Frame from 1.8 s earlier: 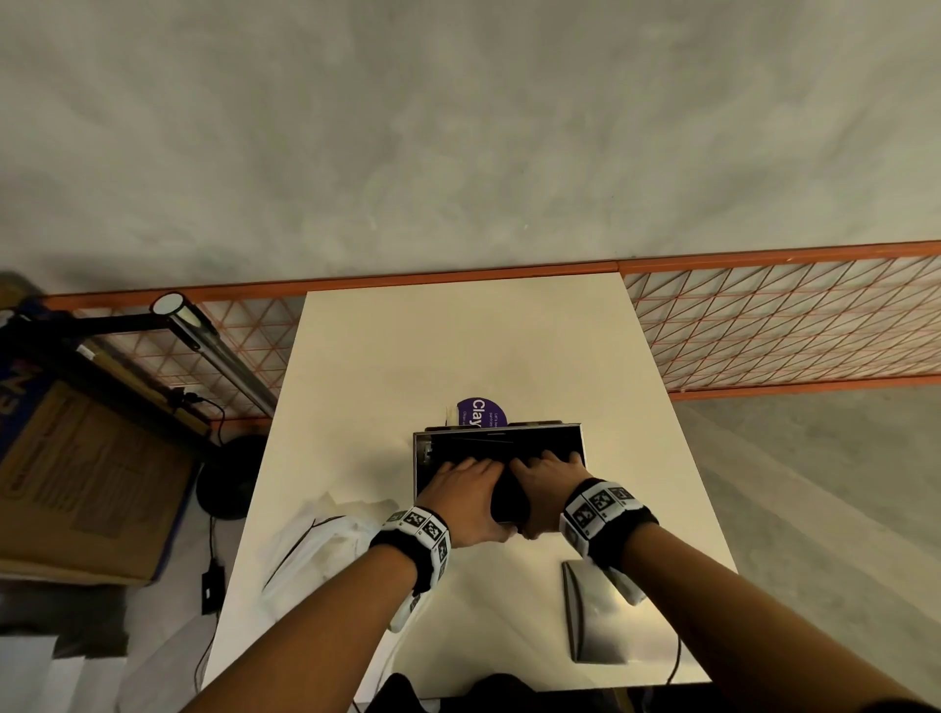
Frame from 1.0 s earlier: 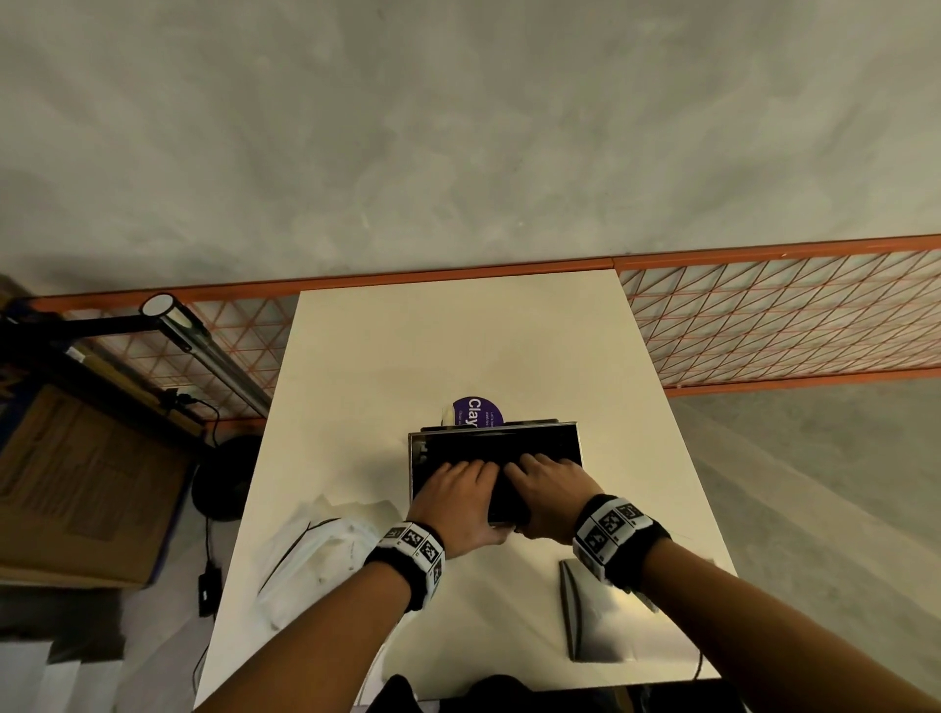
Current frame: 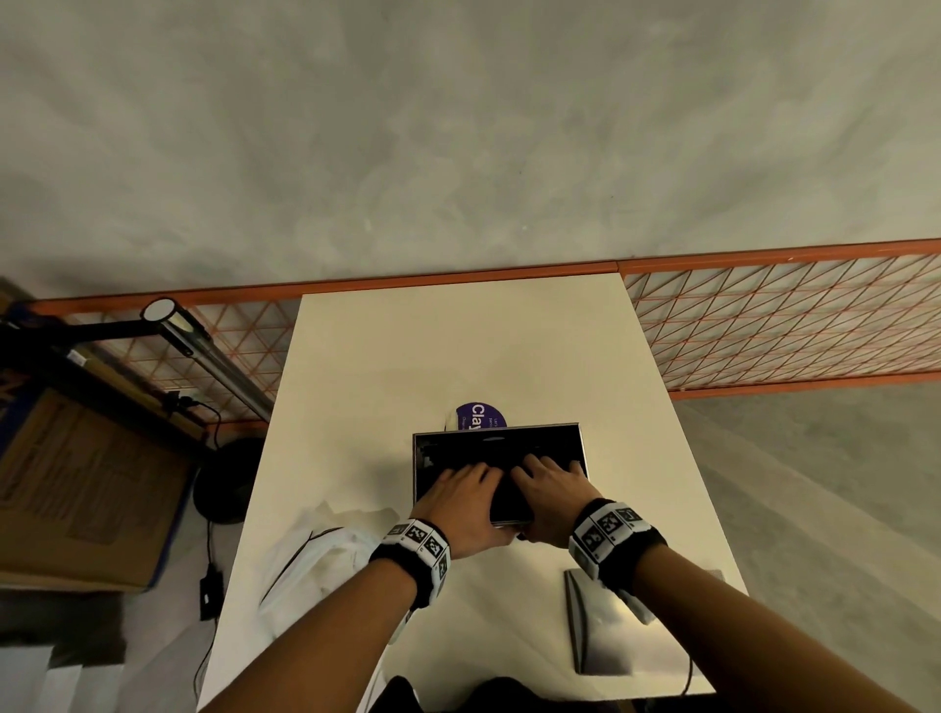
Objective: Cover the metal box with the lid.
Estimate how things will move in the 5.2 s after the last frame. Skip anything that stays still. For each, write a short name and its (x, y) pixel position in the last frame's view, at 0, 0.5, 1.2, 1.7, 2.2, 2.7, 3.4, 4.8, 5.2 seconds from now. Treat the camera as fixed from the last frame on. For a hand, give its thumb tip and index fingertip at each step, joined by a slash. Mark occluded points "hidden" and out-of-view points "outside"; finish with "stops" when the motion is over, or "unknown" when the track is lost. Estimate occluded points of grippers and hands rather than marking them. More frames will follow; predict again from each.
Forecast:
left hand: (519, 530)/(502, 476) (521, 536)/(506, 476) (517, 537)/(500, 482) (519, 535)/(503, 485) (518, 532)/(507, 477) (518, 528)/(502, 477) (519, 520)/(500, 474) (486, 444)/(492, 431) (505, 517)/(493, 508)
right hand: (525, 531)/(517, 475) (527, 535)/(516, 484) (527, 537)/(516, 486) (527, 536)/(517, 487) (526, 535)/(514, 484) (524, 532)/(518, 479) (522, 531)/(515, 473) (516, 443)/(516, 441) (514, 521)/(511, 501)

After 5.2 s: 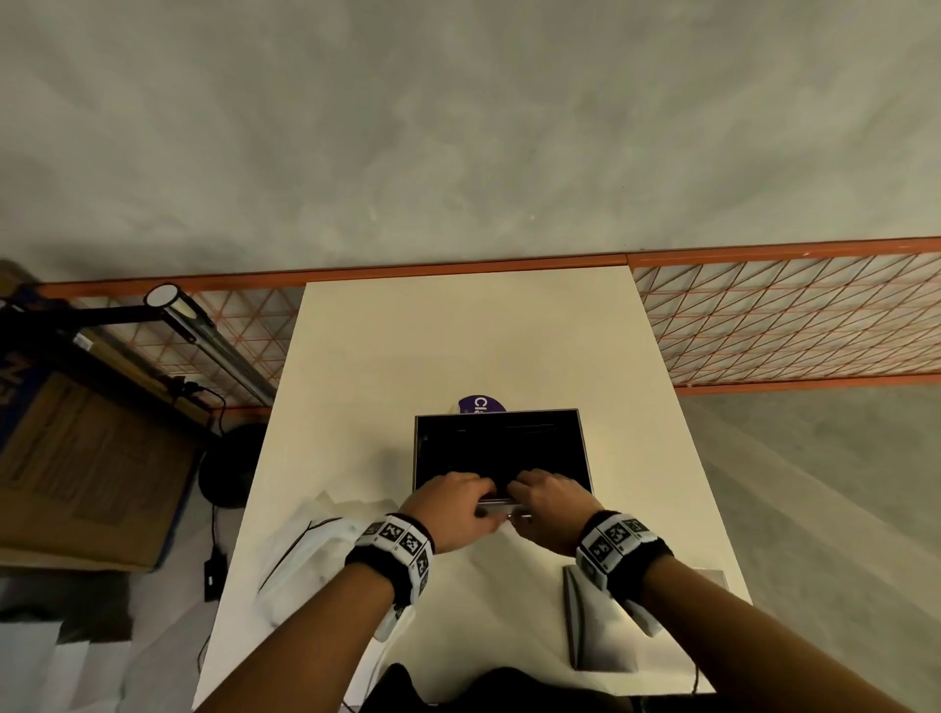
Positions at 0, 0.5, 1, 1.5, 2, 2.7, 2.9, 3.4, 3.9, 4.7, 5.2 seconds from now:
metal box: (501, 463) (503, 478) (502, 484) (502, 482) (503, 479) (502, 476) (501, 472) (499, 465) (500, 467) (501, 474) (499, 467)
bundle of black straws: (501, 457) (503, 475) (501, 486) (502, 484) (502, 482) (501, 475) (500, 467) (497, 456) (503, 458) (500, 469) (502, 456)
left hand: (505, 512)/(492, 503) (490, 527)/(494, 491) (485, 536)/(490, 503) (484, 534)/(488, 505) (486, 534)/(482, 515) (484, 529)/(475, 522) (488, 522)/(473, 510) (499, 505)/(471, 495) (514, 506)/(495, 436) (516, 521)/(495, 465) (522, 507)/(497, 447)
right hand: (514, 516)/(511, 496) (515, 542)/(503, 507) (521, 550)/(504, 511) (519, 549)/(495, 512) (509, 545)/(491, 509) (506, 536)/(500, 519) (507, 528)/(491, 502) (513, 475)/(509, 481) (506, 464)/(509, 455) (502, 475)/(503, 462) (525, 456)/(530, 459)

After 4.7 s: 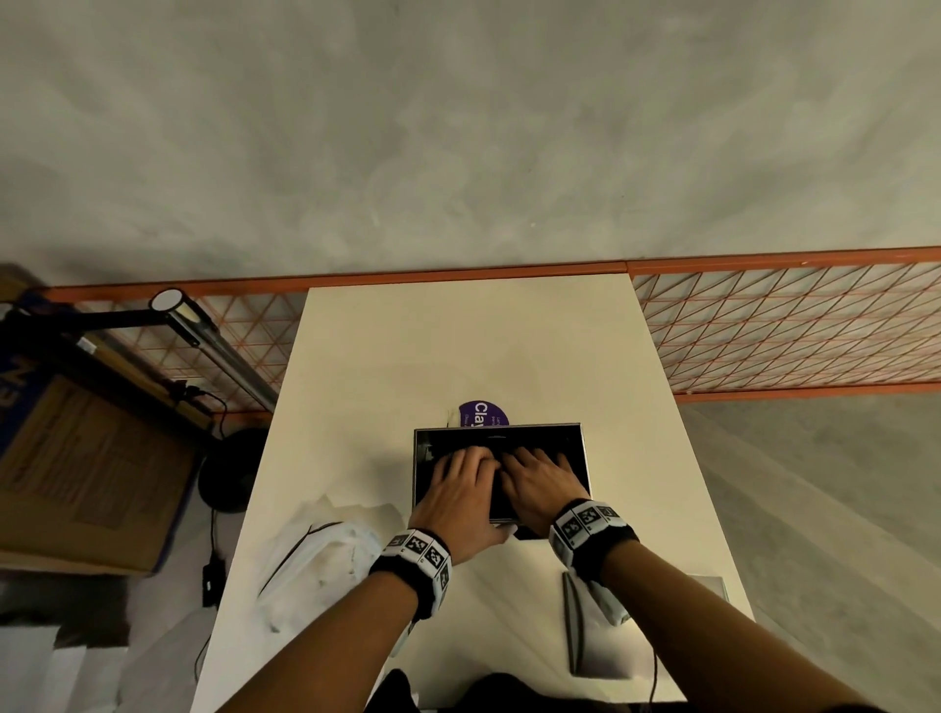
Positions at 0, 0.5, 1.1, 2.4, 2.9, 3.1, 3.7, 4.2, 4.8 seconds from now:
metal box: (501, 479) (499, 471) (499, 472) (501, 457) (497, 468) stops
bundle of black straws: (500, 473) (502, 461) (507, 456) (498, 454) (498, 454) (493, 471) (493, 472) (493, 472) (492, 464)
left hand: (515, 525)/(496, 470) (522, 512)/(498, 452) (513, 468)/(502, 433) (413, 463)/(411, 461) (414, 470)/(412, 466) (418, 476)/(413, 472) (415, 482)/(407, 463) (415, 486)/(406, 463) (414, 477)/(405, 453)
right hand: (502, 480)/(503, 467) (525, 461)/(530, 464) (546, 451)/(544, 435) (594, 443)/(592, 442) (578, 436)/(580, 435) (532, 453)/(546, 440) (535, 447)/(552, 443) (536, 445)/(550, 444) (529, 448)/(559, 431)

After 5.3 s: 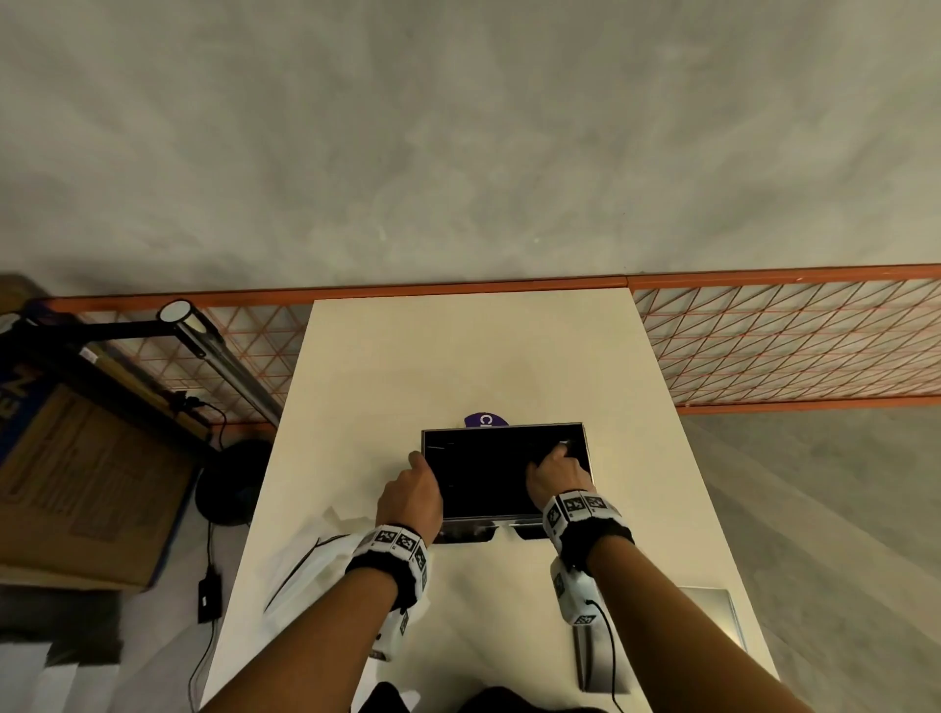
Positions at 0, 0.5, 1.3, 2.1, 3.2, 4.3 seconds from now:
metal box: (506, 481) (506, 478) (506, 473) (506, 473) (506, 444) (502, 474)
bundle of black straws: (501, 473) (502, 468) (507, 458) (505, 456) (521, 444) (521, 444)
left hand: (422, 487)/(413, 462) (424, 483)/(412, 458) (427, 470)/(419, 458) (486, 452)/(485, 436) (425, 444)/(420, 444) (416, 471)/(412, 459)
right hand: (537, 465)/(561, 457) (531, 459)/(554, 462) (469, 476)/(474, 469) (493, 464)/(495, 459) (585, 432)/(585, 439) (587, 467)/(585, 465)

